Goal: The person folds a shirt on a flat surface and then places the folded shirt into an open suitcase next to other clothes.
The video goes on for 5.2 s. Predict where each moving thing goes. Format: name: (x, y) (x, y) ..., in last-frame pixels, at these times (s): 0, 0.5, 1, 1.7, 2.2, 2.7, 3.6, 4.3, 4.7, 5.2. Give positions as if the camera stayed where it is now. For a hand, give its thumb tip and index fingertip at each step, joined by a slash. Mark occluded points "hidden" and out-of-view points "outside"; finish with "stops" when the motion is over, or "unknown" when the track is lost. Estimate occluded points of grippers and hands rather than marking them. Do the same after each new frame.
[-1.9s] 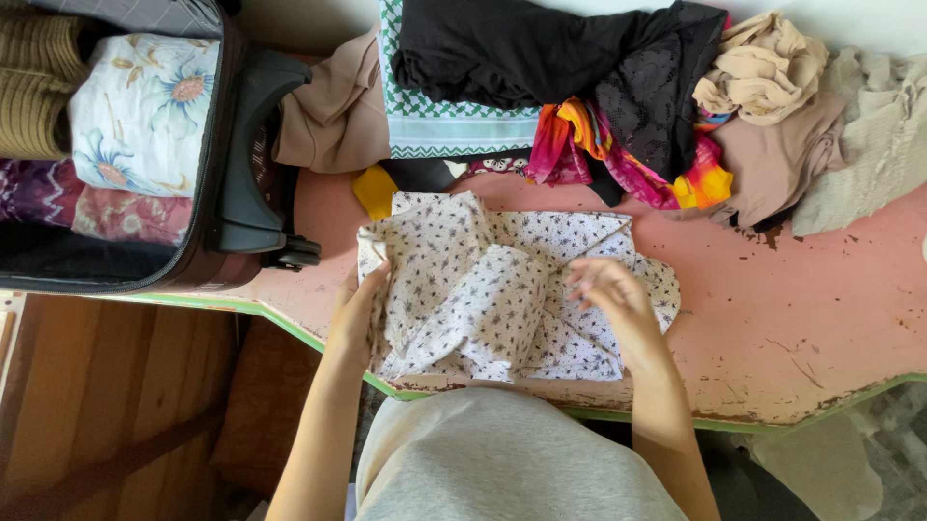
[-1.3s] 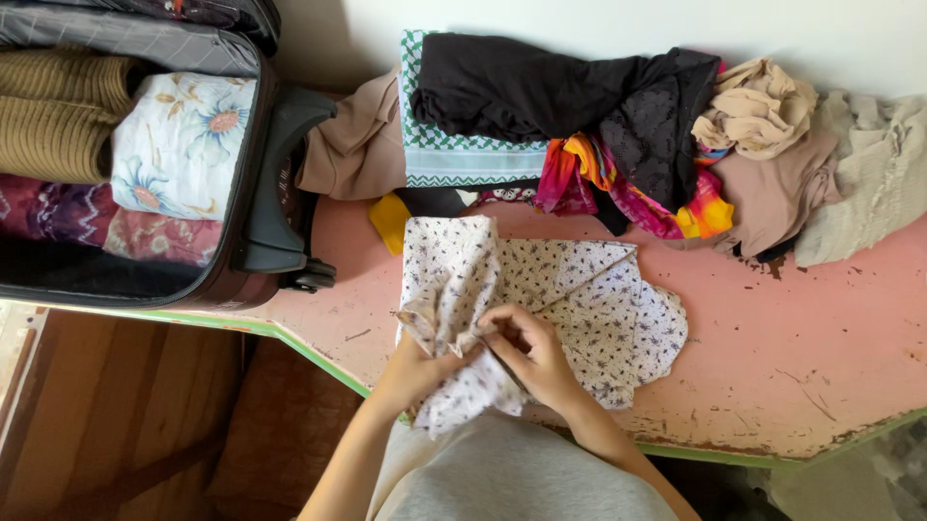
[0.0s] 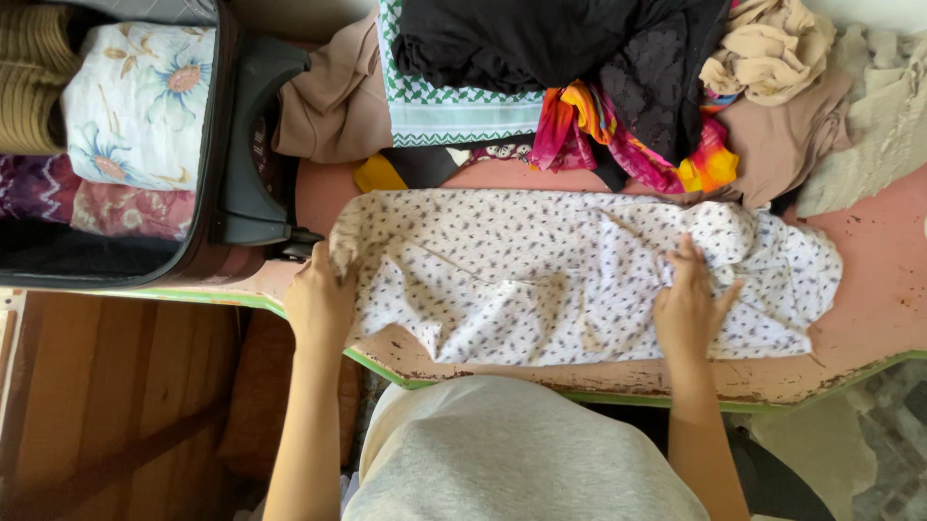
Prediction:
left hand: (353, 265)/(329, 253) (410, 292)/(408, 288) (374, 269)/(369, 273) (316, 312)/(314, 314) (353, 273)/(336, 286) (346, 272)/(319, 273) (391, 222)/(356, 186) (423, 221)/(406, 178) (528, 254)/(529, 207) (522, 246)/(516, 201)
right hand: (671, 286)/(686, 241) (609, 281)/(608, 260) (559, 275)/(564, 275) (557, 264)/(560, 249) (618, 238)/(630, 218) (602, 243)/(615, 217) (573, 255)/(579, 218) (593, 252)/(608, 213) (587, 251)/(609, 213) (586, 255)/(600, 216)

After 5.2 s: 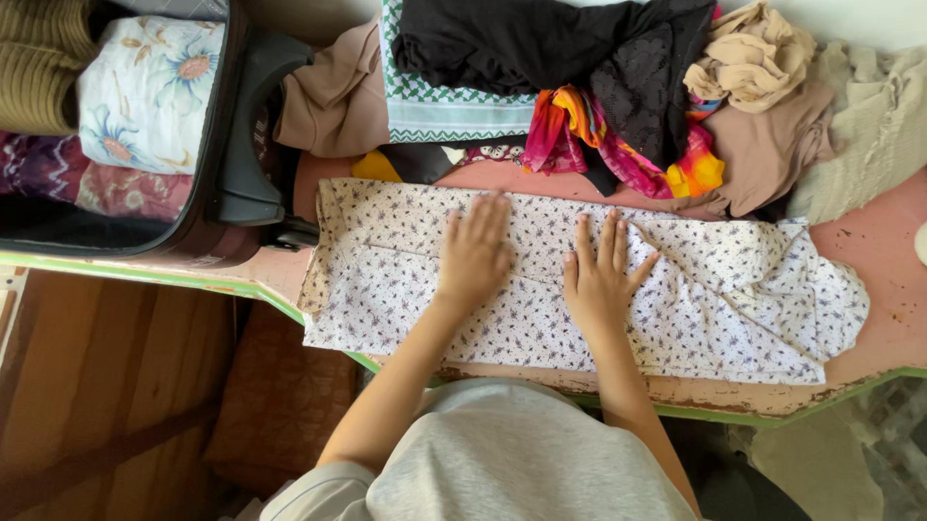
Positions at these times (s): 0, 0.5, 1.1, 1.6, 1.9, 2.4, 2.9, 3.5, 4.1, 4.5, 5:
left hand: (507, 244)/(503, 199) (414, 239)/(406, 201) (422, 269)/(408, 229) (484, 299)/(494, 257) (429, 290)/(422, 247) (466, 272)/(491, 233) (378, 228)/(367, 190) (543, 249)/(552, 205) (463, 215)/(448, 176) (379, 208)/(354, 174) (551, 261)/(560, 216)
right hand: (569, 256)/(584, 217) (568, 254)/(583, 217) (541, 265)/(547, 228) (485, 302)/(495, 256) (524, 294)/(543, 253) (505, 270)/(512, 228) (506, 265)/(514, 221) (561, 233)/(575, 196) (561, 241)/(578, 202) stops

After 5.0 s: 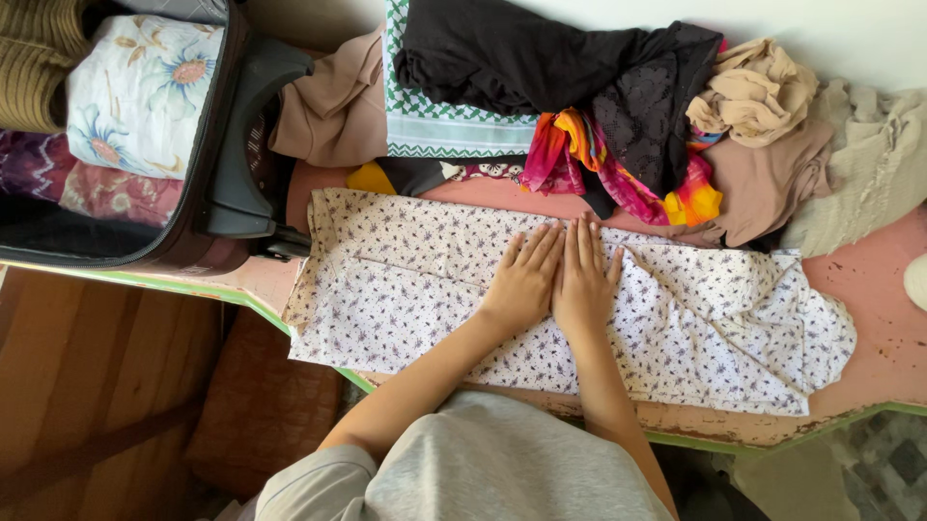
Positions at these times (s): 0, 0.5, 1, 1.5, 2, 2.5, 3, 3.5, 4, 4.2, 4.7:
left hand: (548, 280)/(558, 235) (390, 249)/(376, 210) (499, 318)/(508, 278) (361, 287)/(345, 247) (457, 311)/(454, 268) (475, 280)/(477, 235) (423, 231)/(421, 190) (434, 248)/(429, 206) (460, 263)/(463, 221) (466, 264)/(464, 218) (438, 275)/(449, 238)
right hand: (561, 259)/(576, 221) (561, 263)/(576, 225) (509, 304)/(514, 265) (515, 305)/(525, 265) (473, 316)/(482, 272) (481, 281)/(491, 237) (535, 250)/(557, 215) (506, 259)/(528, 219) (482, 278)/(491, 234) (499, 271)/(515, 231) (486, 285)/(501, 246)

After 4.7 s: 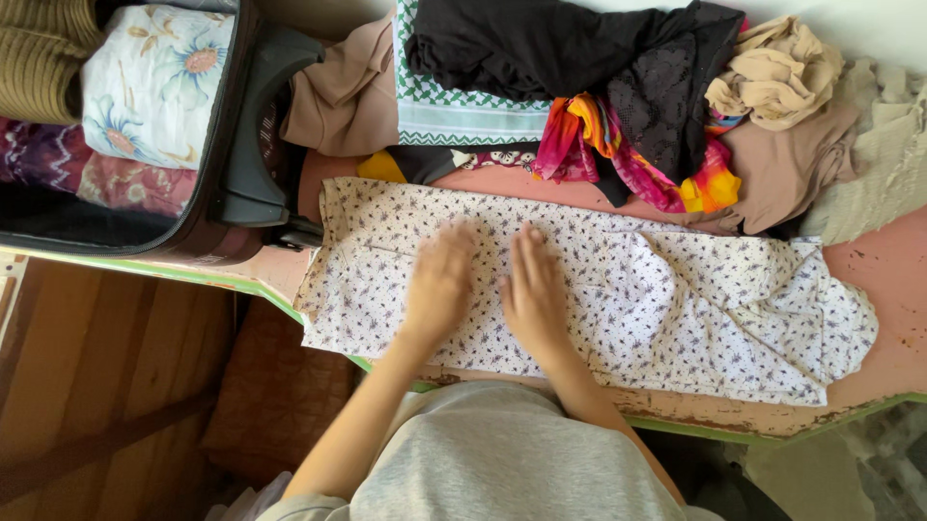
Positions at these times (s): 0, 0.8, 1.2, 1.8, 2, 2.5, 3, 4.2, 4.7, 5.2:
white shirt with small dark floral print: (577, 291) (577, 291) (577, 291) (582, 293) (580, 293) (505, 282) (491, 279) (444, 275) (492, 279) (527, 276)
left hand: (454, 264)/(465, 226) (470, 311)/(477, 271) (362, 281)/(332, 245) (383, 285)/(339, 268) (381, 276)/(384, 258) (270, 245)/(275, 224) (245, 252)/(252, 227) (168, 252)/(184, 239) (433, 280)/(431, 235) (447, 283)/(453, 238)
right hand: (502, 273)/(518, 234) (487, 315)/(485, 270) (519, 309)/(538, 266) (545, 295)/(576, 258) (542, 294)/(572, 259) (505, 272)/(529, 257) (519, 248)/(524, 249) (445, 274)/(459, 226) (473, 219)/(450, 203) (576, 290)/(588, 262)

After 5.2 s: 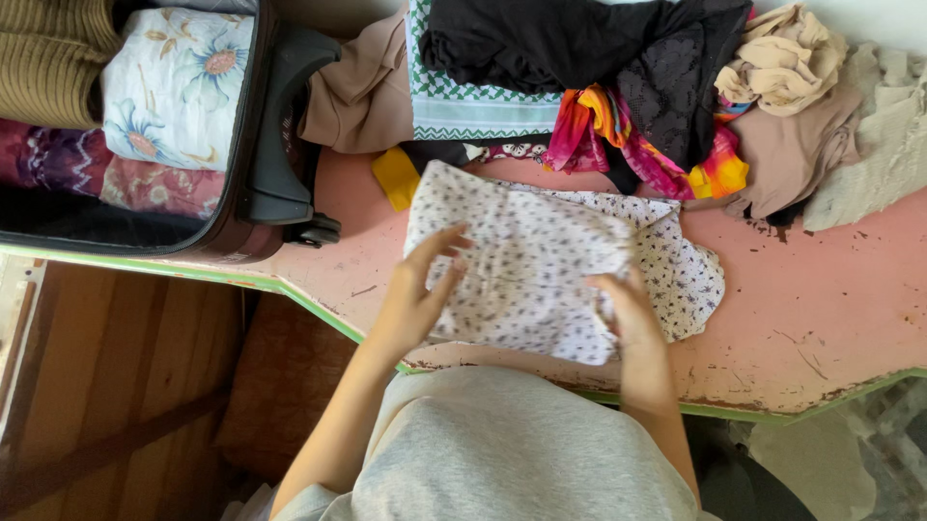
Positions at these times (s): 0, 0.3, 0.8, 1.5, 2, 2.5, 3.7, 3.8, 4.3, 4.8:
white shirt with small dark floral print: (539, 268) (563, 272) (524, 271) (508, 266) stops
left hand: (471, 273)/(475, 229) (440, 247)/(433, 243) (418, 245)/(399, 248) (398, 225)/(388, 199) (391, 182)/(386, 182) (408, 174)/(402, 184) (497, 277)/(480, 227) (465, 269)/(439, 222) (478, 231)/(482, 189) (446, 232)/(433, 187)
right hand: (590, 279)/(601, 252) (674, 269)/(673, 249) (602, 273)/(616, 253) (612, 242)/(615, 223) (627, 219)/(630, 203) (618, 225)/(619, 216) (519, 264)/(529, 223) (549, 264)/(569, 222) (499, 229)/(501, 185) (552, 234)/(574, 195)

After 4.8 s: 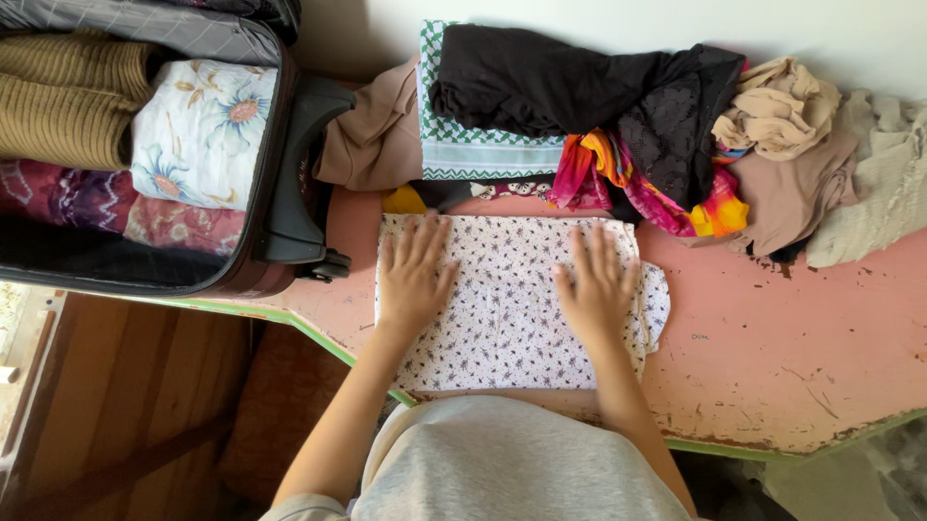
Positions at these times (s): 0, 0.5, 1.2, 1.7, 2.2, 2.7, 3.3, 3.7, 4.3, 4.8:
left hand: (455, 264)/(442, 220) (489, 272)/(482, 243) (443, 252)/(431, 210) (506, 277)/(506, 235) (454, 262)/(436, 219) (432, 244)/(411, 202) (442, 253)/(425, 210) (435, 252)/(419, 212) (459, 260)/(440, 214) (475, 249)/(473, 225)
right hand: (558, 266)/(579, 228) (516, 262)/(529, 221) (592, 262)/(616, 227) (508, 258)/(518, 223) (537, 262)/(553, 224) (582, 250)/(622, 221) (527, 258)/(546, 221) (593, 249)/(632, 227) (548, 261)/(571, 223) (543, 243)/(563, 205)

